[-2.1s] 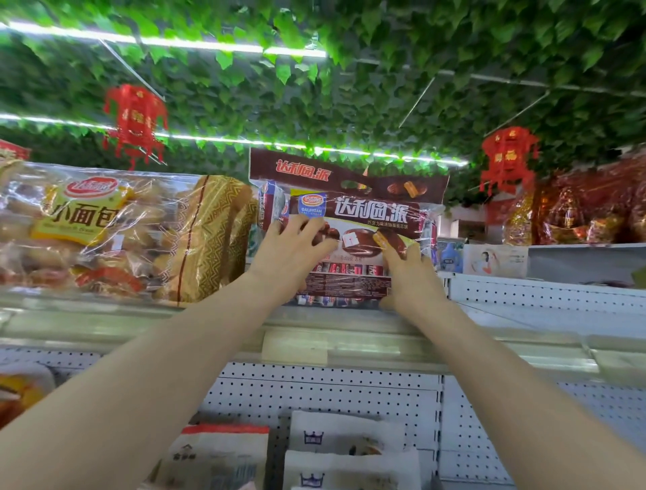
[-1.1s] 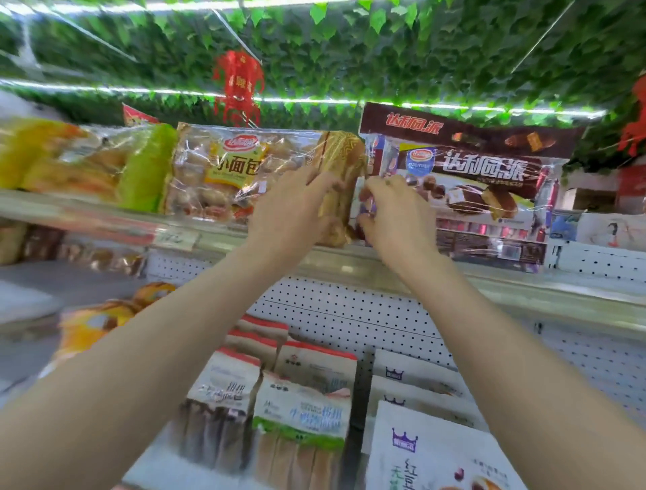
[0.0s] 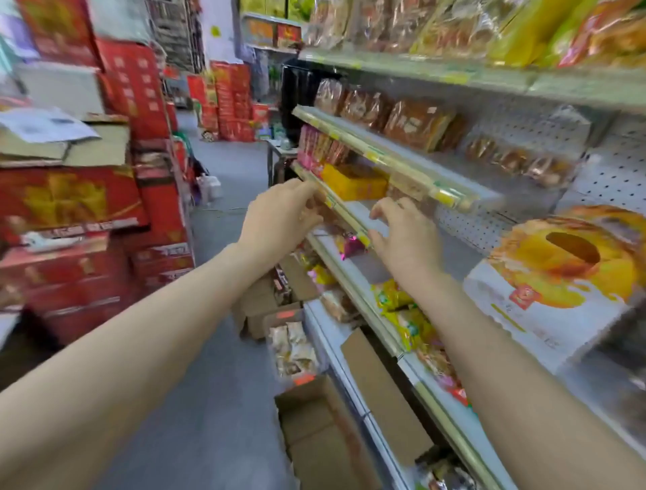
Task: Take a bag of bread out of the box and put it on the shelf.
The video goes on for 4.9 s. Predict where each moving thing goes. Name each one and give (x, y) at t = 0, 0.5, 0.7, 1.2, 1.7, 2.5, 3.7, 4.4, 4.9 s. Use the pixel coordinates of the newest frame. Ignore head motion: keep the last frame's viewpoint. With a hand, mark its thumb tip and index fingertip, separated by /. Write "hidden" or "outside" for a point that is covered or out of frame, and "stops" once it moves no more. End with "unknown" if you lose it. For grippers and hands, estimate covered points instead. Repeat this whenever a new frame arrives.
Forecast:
brown chocolate pie bag: (282, 284) (282, 284) (282, 284) (282, 284) (282, 284) (282, 284) (277, 281) (263, 272) (261, 230)
left hand: (320, 216)/(319, 201) (258, 196)/(257, 188) (241, 191)/(240, 184) (224, 172)/(228, 167) (243, 174)/(247, 170) (258, 225)/(264, 222) (268, 268)/(273, 267) (258, 256)/(261, 253) (253, 213)/(255, 211)
right hand: (372, 229)/(374, 217) (293, 198)/(292, 190) (271, 193)/(272, 186) (246, 176)/(248, 171) (259, 181)/(261, 179) (270, 227)/(274, 224) (274, 286)/(280, 279) (275, 262)/(277, 262) (278, 222)/(276, 218)

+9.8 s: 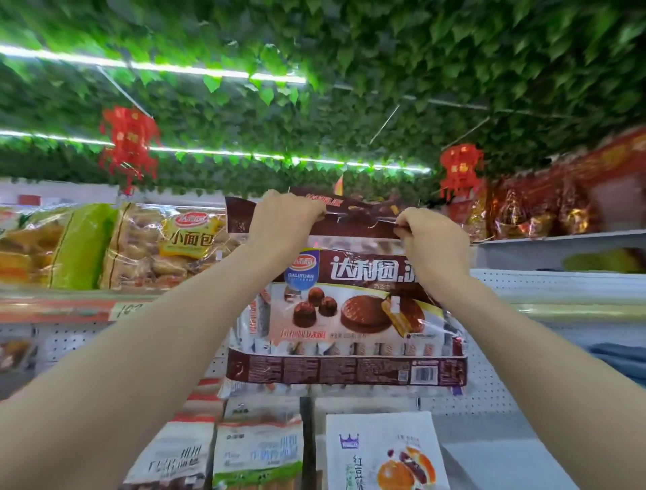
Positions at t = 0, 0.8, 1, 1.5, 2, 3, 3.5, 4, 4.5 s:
brown chocolate pie bag: (345, 301) (367, 233) (363, 229) (366, 242) (366, 247) (376, 253) (363, 256) hidden hidden
left hand: (313, 213)/(309, 219) (339, 175)/(335, 180) (340, 179)/(340, 181) (349, 227)/(352, 202) (336, 276)/(341, 231) (321, 268)/(320, 239) (236, 312)/(234, 281) outside outside
right hand: (403, 225)/(404, 227) (401, 179)/(401, 178) (403, 184)/(403, 184) (392, 231)/(391, 211) (371, 279)/(375, 235) (354, 272)/(358, 238) (262, 306)/(261, 282) outside outside

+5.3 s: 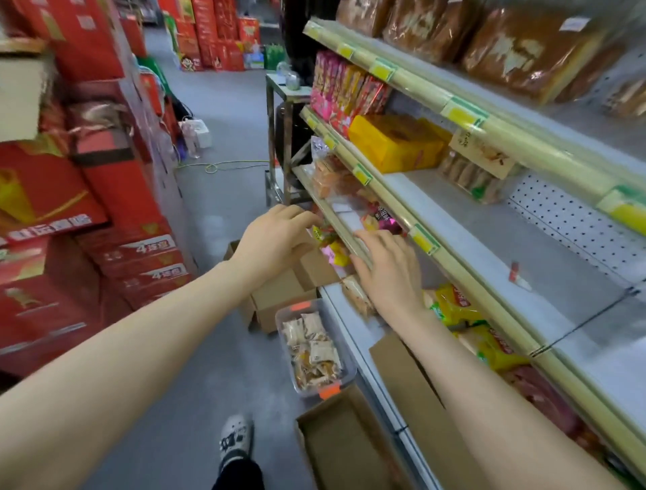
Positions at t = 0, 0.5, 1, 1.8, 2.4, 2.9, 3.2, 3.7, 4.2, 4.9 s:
small clear-wrapped bread packet: hidden hidden (305, 344) (305, 344) (305, 344) (309, 346) (312, 343) (312, 334) (307, 275) (297, 150)
small clear-wrapped bread packet: (323, 353) (323, 353) (323, 353) (323, 353) (319, 354) (321, 357) (323, 359) (327, 344) (333, 293) (342, 171)
left hand: (306, 245)/(315, 224) (287, 215)/(298, 203) (293, 258)/(302, 248) (293, 341)/(302, 327) (305, 361)/(310, 344) (303, 357)/(309, 343) (312, 356)/(309, 345) (309, 343)/(308, 336) (307, 287)/(301, 284) (299, 157)/(300, 152)
right hand: (357, 256)/(358, 235) (317, 233)/(322, 218) (314, 279)/(322, 263) (313, 349)/(321, 333) (314, 364)/(321, 343) (316, 362)/(326, 348) (319, 360)/(329, 351) (321, 345)/(333, 343) (326, 292)/(338, 288) (334, 170)/(350, 161)

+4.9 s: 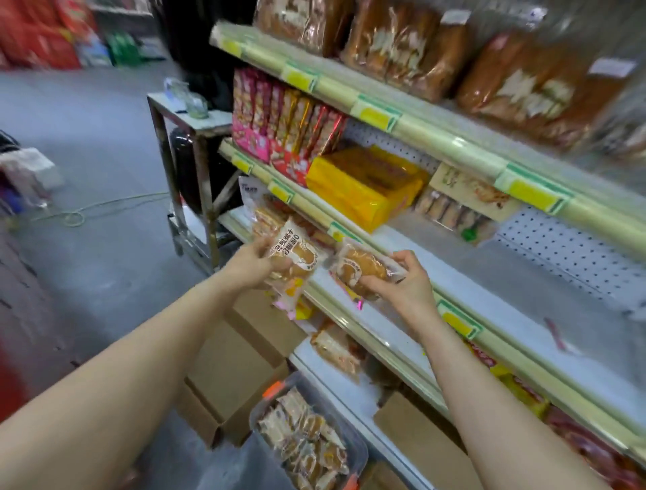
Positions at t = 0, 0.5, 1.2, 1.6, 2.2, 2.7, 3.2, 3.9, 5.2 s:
small clear-wrapped bread packet: (294, 259) (333, 163) (421, 104) (575, 72) outside outside outside (645, 152) outside
small clear-wrapped bread packet: (362, 270) (415, 179) (517, 106) outside outside outside outside outside hidden
left hand: (292, 261)/(284, 247) (332, 157)/(317, 141) (431, 108)/(423, 81) (598, 70)/(562, 50) outside outside outside (639, 161)/outside (642, 144)/outside
right hand: (360, 279)/(382, 262) (420, 174)/(432, 161) (523, 107)/(542, 90) outside outside outside outside outside outside

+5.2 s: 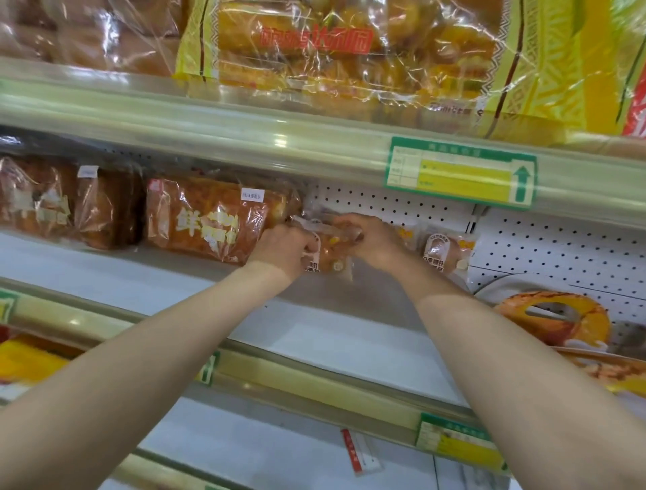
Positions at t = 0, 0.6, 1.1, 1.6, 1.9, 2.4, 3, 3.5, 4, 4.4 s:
small clear-wrapped bread packet: (327, 250) (331, 243) (330, 241) (305, 246) (305, 246) hidden hidden hidden hidden hidden
left hand: (306, 255)/(316, 249) (303, 255)/(325, 224) (312, 260)/(312, 227) (239, 265)/(240, 239) (119, 315)/(124, 294) outside/(59, 469) outside outside outside outside
right hand: (331, 251)/(332, 224) (329, 261)/(347, 245) (324, 253)/(346, 257) (277, 265)/(286, 252) (164, 319)/(166, 295) outside outside outside outside outside

